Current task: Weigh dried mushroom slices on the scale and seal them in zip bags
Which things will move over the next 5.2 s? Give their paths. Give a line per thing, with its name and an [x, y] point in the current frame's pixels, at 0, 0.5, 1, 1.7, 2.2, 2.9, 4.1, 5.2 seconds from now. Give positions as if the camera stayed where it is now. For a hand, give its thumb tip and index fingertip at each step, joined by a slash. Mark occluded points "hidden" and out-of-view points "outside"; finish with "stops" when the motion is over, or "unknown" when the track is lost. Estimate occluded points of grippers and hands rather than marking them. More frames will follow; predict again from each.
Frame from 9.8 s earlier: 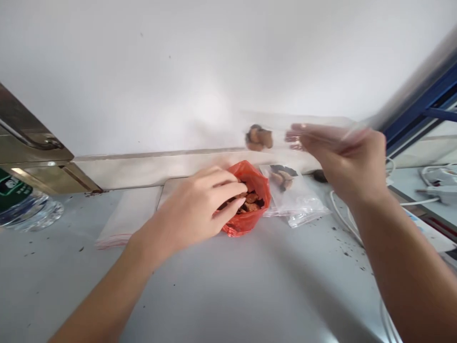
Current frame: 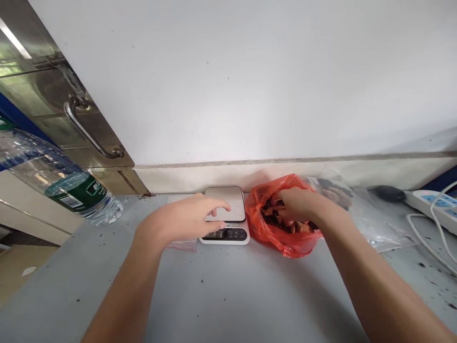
clear zip bag with red strip: [183, 243] [183, 243] [183, 243] [183, 243] [183, 243] [174, 232] [189, 202] [193, 208]
bunch of dried mushroom slices: hidden [284, 205] [241, 191] [220, 208] [218, 210] [218, 210] [218, 210] [228, 200]
left hand: [221, 223]/[225, 212] [219, 223]/[223, 209] [203, 212]/[207, 198] [204, 220]/[205, 208] [199, 230]/[190, 225] [173, 234]/[181, 235] [204, 220]/[203, 175] [205, 224]/[202, 198]
right hand: [294, 219]/[286, 222] [299, 212]/[299, 209] [250, 194]/[241, 194] [236, 207]/[221, 196] unknown

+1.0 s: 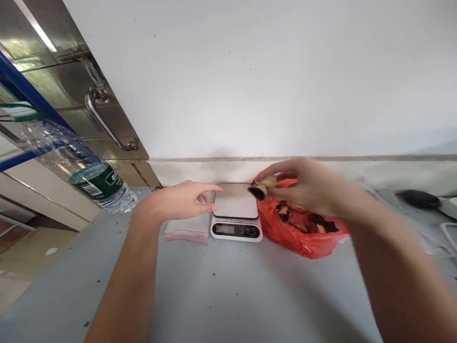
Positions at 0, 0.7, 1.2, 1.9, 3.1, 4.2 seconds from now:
clear zip bag with red strip: [188, 227] [188, 227] [188, 227] [189, 224] [207, 195] [208, 202]
bunch of dried mushroom slices: [263, 186] [235, 203] [237, 205] [237, 205] [237, 205] [243, 196]
left hand: [217, 206]/[219, 193] [217, 214]/[217, 203] [212, 223]/[203, 218] [186, 226]/[193, 228] [218, 214]/[217, 170] [218, 218]/[214, 193]
right hand: [267, 190]/[256, 190] [249, 203]/[233, 192] unknown

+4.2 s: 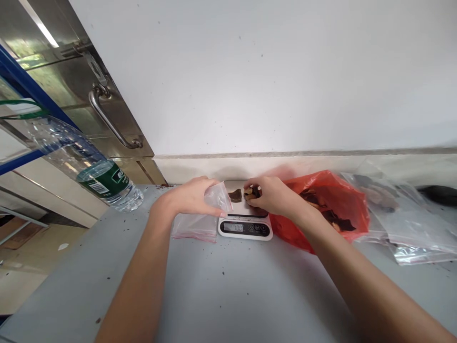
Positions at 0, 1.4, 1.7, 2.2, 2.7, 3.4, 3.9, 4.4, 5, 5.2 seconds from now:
clear zip bag with red strip: [216, 199] [201, 195] [201, 197] [222, 199] [227, 201] [239, 203] [251, 210] [257, 194] [263, 191] [264, 188]
bunch of dried mushroom slices: [252, 192] [210, 187] [208, 191] [233, 206] [235, 211] [242, 222] [252, 232] [259, 217] [270, 219] [274, 219]
left hand: [227, 216]/[221, 190] [218, 199]/[219, 181] [218, 203]/[217, 189] [234, 224]/[245, 185] [231, 228]/[246, 187] [244, 202]/[246, 157] [244, 197]/[225, 198] [248, 174]/[236, 167] [245, 166]/[223, 171] [246, 166]/[219, 168]
right hand: [254, 202]/[242, 196] [235, 181]/[223, 178] [244, 194]/[232, 201] [249, 187]/[245, 192] [242, 186]/[240, 188] [257, 184]/[254, 192] [272, 201]/[294, 201] [278, 195]/[275, 173] [275, 197]/[287, 190] [278, 199]/[289, 190]

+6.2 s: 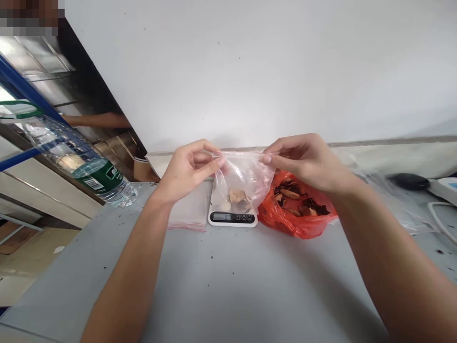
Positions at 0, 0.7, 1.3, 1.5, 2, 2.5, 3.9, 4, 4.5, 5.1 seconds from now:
clear zip bag with red strip: [241, 181] [240, 183] [245, 189] [251, 192] [238, 186] [248, 190] [364, 197] stops
left hand: [231, 162]/[221, 164] [236, 165]/[227, 171] [241, 170]/[241, 179] [240, 171]/[240, 184] [224, 163]/[218, 176] [256, 165]/[253, 176] [294, 219]/[282, 225] [291, 223]/[279, 226] [283, 219]/[269, 225] [279, 216]/[271, 226]
right hand: [255, 160]/[264, 170] [258, 177]/[272, 183] [245, 176]/[268, 186] [243, 176]/[259, 187] [256, 175]/[271, 182] [252, 194]/[257, 194] [314, 194]/[309, 205] [298, 206]/[298, 209] [277, 212]/[270, 191] [285, 199]/[288, 203]

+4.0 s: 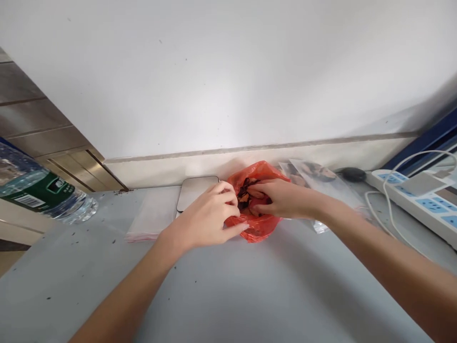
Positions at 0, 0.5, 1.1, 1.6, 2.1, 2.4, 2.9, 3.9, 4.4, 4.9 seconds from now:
bunch of dried mushroom slices: hidden hidden hidden [252, 189] [235, 172] [194, 181] [196, 196] stops
tan dried mushroom slice: hidden hidden hidden hidden [242, 193] [203, 194] [208, 204] stops
left hand: [247, 226]/[237, 231] [240, 224]/[228, 231] [236, 220]/[230, 231] [229, 214]/[220, 225] [185, 203]/[188, 197] [173, 207]/[177, 200] [197, 211]/[191, 179] [174, 209]/[175, 185] [156, 236]/[161, 216] [149, 231]/[158, 226]
right hand: [257, 207]/[257, 211] [241, 214]/[237, 194] [248, 201]/[249, 205] [267, 193]/[257, 195] [234, 178]/[227, 180] [201, 187]/[195, 185] [200, 189]/[196, 187] [218, 191]/[204, 175] [213, 182]/[212, 180] [228, 186]/[234, 182]

